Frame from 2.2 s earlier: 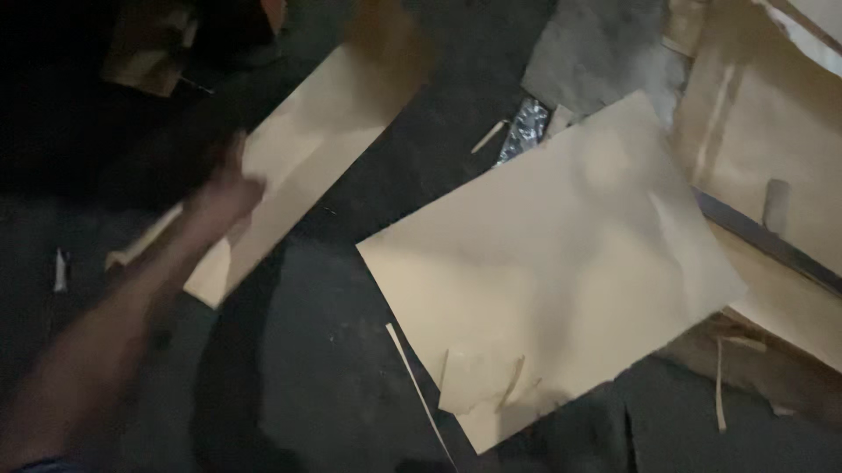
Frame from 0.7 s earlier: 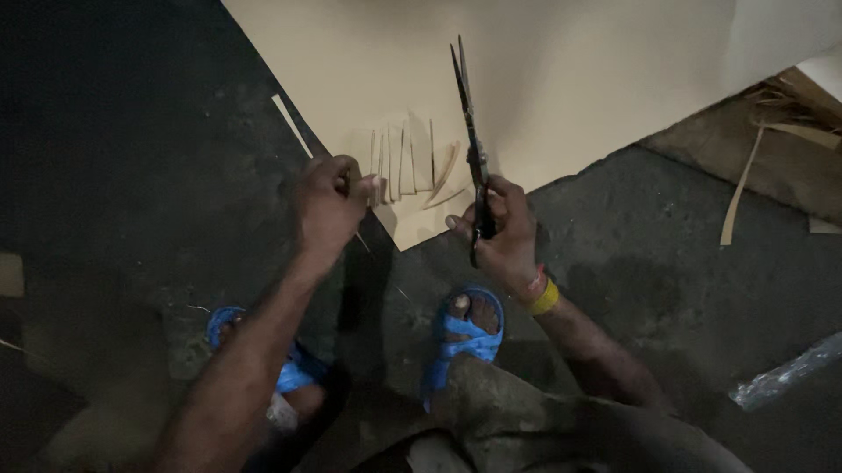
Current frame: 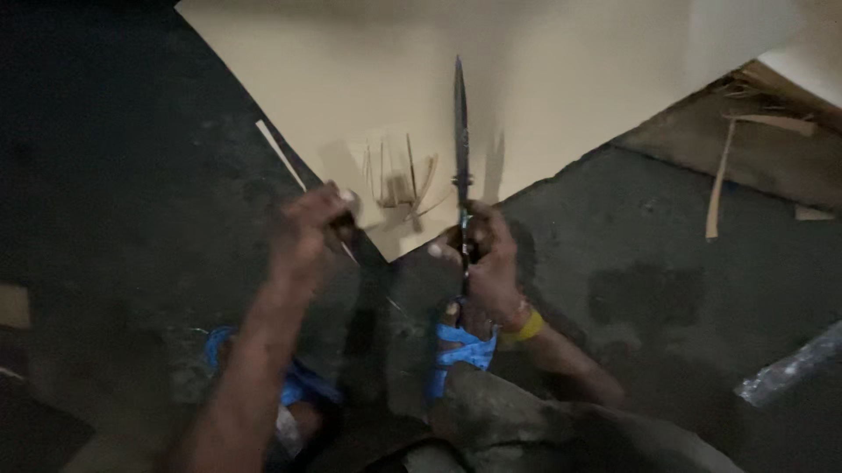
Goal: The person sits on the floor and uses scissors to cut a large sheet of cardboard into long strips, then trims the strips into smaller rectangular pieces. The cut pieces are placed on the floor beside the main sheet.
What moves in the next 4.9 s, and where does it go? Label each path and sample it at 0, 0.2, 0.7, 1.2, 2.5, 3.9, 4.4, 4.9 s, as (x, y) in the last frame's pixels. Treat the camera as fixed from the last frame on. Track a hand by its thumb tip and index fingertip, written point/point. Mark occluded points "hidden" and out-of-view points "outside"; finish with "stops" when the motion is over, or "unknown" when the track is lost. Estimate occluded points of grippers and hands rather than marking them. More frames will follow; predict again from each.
large black-handled scissors: (463, 181) (479, 173) (515, 208) (507, 207) (508, 221) (547, 211) (481, 282) (478, 277)
small folded cardboard piece: (372, 218) (406, 200) (448, 233) (445, 235) (438, 245) (465, 232) (441, 170) (452, 184)
left hand: (338, 197)/(352, 192) (405, 221)/(419, 209) (443, 245)/(437, 174) (443, 257)/(427, 162) (453, 288)/(454, 180) (470, 247)/(469, 246) (447, 189)/(442, 195) (463, 208)/(436, 230)
right hand: (433, 247)/(459, 205) (434, 239)/(463, 201) (474, 267)/(481, 240) (472, 264)/(469, 246) (475, 288)/(481, 255) (482, 259)/(515, 237) (457, 356)/(471, 297) (443, 345)/(465, 294)

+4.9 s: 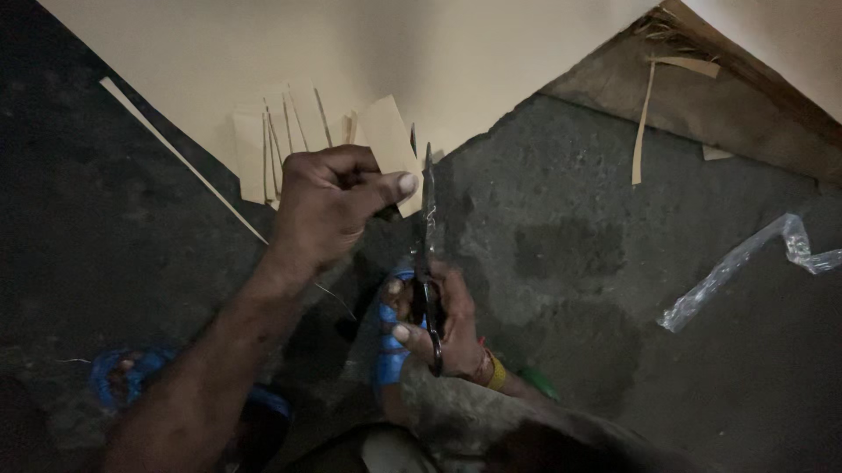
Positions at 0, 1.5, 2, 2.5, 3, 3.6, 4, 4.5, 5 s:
large black-handled scissors: (428, 250) (419, 251) (507, 177) (439, 215) (451, 254) (434, 265) (438, 266) (430, 265) (432, 252)
small folded cardboard piece: (392, 151) (397, 182) (423, 212) (437, 276) (398, 157) (400, 160) (403, 169) (401, 185) (403, 185)
left hand: (408, 180)/(378, 208) (409, 200)/(383, 221) (434, 233)/(437, 228) (433, 274)/(451, 255) (406, 185)/(397, 196) (411, 183)/(403, 190) (412, 189)/(403, 200) (413, 197)/(399, 211) (414, 201)/(399, 221)
right hand: (397, 329)/(414, 268) (394, 315)/(410, 289) (451, 243)/(472, 209) (452, 277)/(423, 266) (457, 306)/(438, 292) (406, 341)/(420, 281) (404, 334)/(422, 285) (399, 330)/(417, 292) (403, 320)/(418, 292)

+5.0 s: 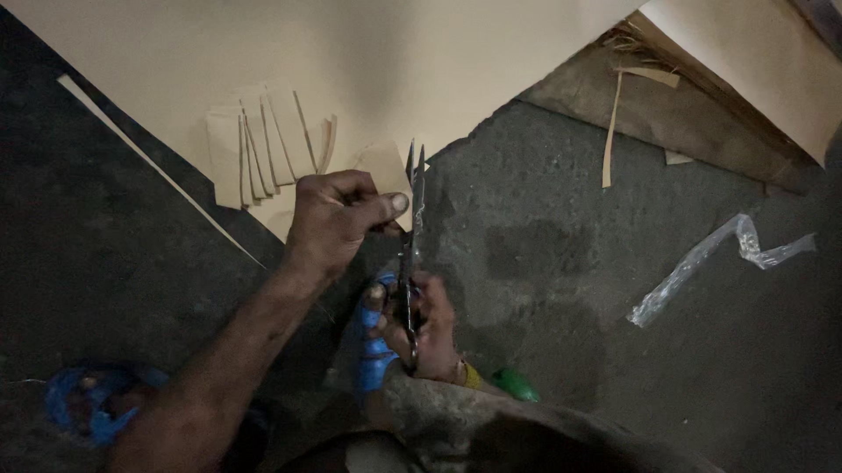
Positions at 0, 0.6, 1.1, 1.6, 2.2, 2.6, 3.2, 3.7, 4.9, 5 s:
large black-handled scissors: (412, 250) (495, 136) (512, 145) (524, 142) (506, 148) (513, 147) (505, 166) (499, 160) (502, 153) (492, 154)
small folded cardboard piece: (388, 181) (416, 246) (434, 252) (435, 225) (439, 228) (432, 233) (425, 239) (433, 234) (429, 221) (420, 214)
left hand: (399, 198)/(383, 217) (412, 264)/(405, 259) (408, 280)/(427, 268) (413, 235)/(413, 225) (421, 232)/(417, 220) (430, 260)/(406, 231) (420, 244)/(394, 249) (427, 246)/(391, 246) (426, 230)/(434, 226) (415, 220)/(423, 221)
right hand: (383, 317)/(398, 289) (442, 222)/(476, 166) (455, 217)/(486, 175) (463, 219)/(491, 181) (454, 232)/(480, 185) (448, 232)/(483, 188) (445, 246)/(490, 195) (447, 242)/(481, 194) (451, 233)/(475, 194) (452, 238)/(469, 202)

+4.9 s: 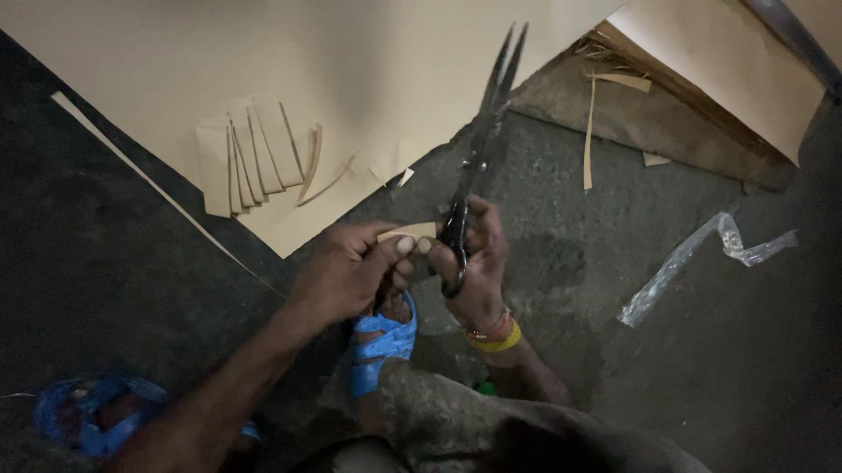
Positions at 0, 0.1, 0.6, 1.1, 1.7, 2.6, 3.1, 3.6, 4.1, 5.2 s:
large black-handled scissors: (476, 164) (468, 166) (417, 270) (425, 273) (421, 282) (508, 170) (524, 182) (488, 192) (491, 193) (451, 191)
small folded cardboard piece: (409, 234) (400, 227) (383, 209) (399, 227) (403, 238) (420, 241) (424, 240) (430, 255) (433, 253) (420, 260)
left hand: (406, 242)/(414, 238) (394, 233)/(404, 234) (389, 213)/(395, 210) (402, 231)/(409, 227) (410, 243)/(413, 248) (393, 236)/(413, 237) (391, 243)/(407, 230) (400, 255)/(409, 243) (405, 252)/(417, 241) (400, 253)/(416, 223)
right hand: (431, 244)/(453, 205) (433, 249)/(449, 213) (405, 359)/(415, 298) (404, 349)/(421, 298) (398, 353)/(415, 318) (446, 243)/(490, 198) (466, 258)/(485, 213) (467, 253)/(455, 231) (471, 247)/(453, 230) (423, 261)/(430, 237)

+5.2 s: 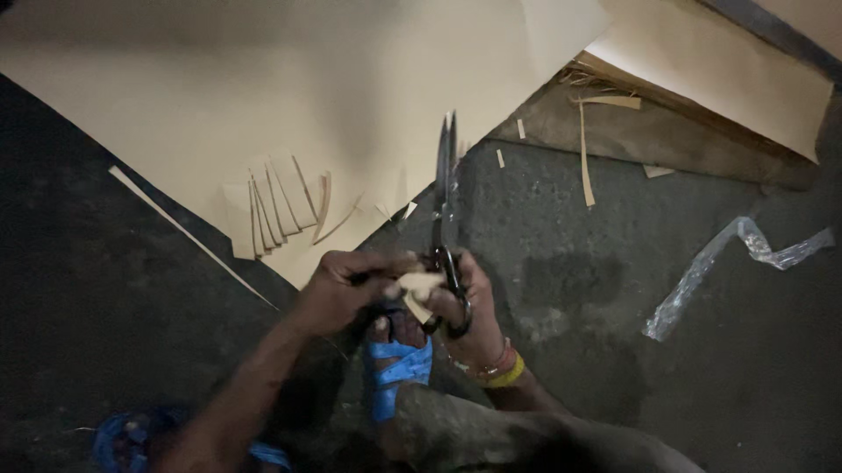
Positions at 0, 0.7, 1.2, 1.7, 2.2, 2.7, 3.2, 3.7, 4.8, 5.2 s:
large black-handled scissors: (442, 223) (482, 213) (460, 214) (461, 207) (447, 213) (401, 279) (405, 286) (402, 288) (391, 304) (387, 287)
small folded cardboard piece: (418, 289) (402, 255) (382, 248) (391, 245) (362, 214) (334, 199) (338, 207) (335, 209) (351, 191) (381, 197)
left hand: (400, 284)/(413, 255) (400, 283)/(404, 266) (387, 313)/(396, 290) (401, 284)/(406, 252) (381, 251)/(379, 225) (370, 237)/(364, 210) (376, 250)/(368, 223) (374, 250)/(369, 222) (345, 240)/(344, 226) (358, 252)/(351, 234)
right hand: (420, 290)/(427, 267) (424, 280)/(463, 237) (421, 285)/(444, 244) (421, 277)/(444, 234) (412, 293)/(440, 250) (373, 360)/(391, 292) (377, 369)/(394, 300) (382, 366)/(399, 302) (389, 390)/(387, 310) (383, 378)/(384, 303)

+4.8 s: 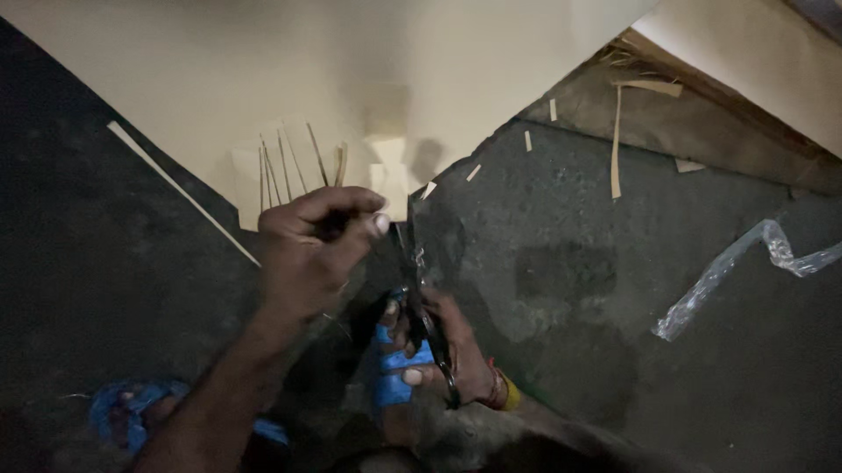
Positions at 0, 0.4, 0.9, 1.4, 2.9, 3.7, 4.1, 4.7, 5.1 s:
large black-handled scissors: (416, 289) (412, 271) (408, 274) (454, 246) (420, 215) (423, 206) (525, 151) (509, 163) (500, 164)
small folded cardboard piece: (389, 168) (419, 177) (424, 183) (393, 184) (175, 35) stops
small folded cardboard piece: (247, 188) (247, 188) (247, 188) hidden (229, 175) (251, 202) (421, 294) (425, 265) (424, 256)
left hand: (375, 219)/(375, 205) (387, 233)/(381, 214) (382, 238)/(383, 219) (373, 236)/(366, 219) (258, 199)/(222, 168) (254, 213)/(240, 176) (388, 286)/(419, 271) (407, 248)/(429, 265) (429, 262)/(433, 280)
right hand: (410, 377)/(410, 294) (405, 364)/(407, 287) (403, 366)/(409, 305) (410, 312)/(413, 272) (389, 286)/(409, 254) (398, 280)/(422, 231) (432, 249)/(482, 185) (443, 236)/(493, 194) (441, 236)/(490, 195)

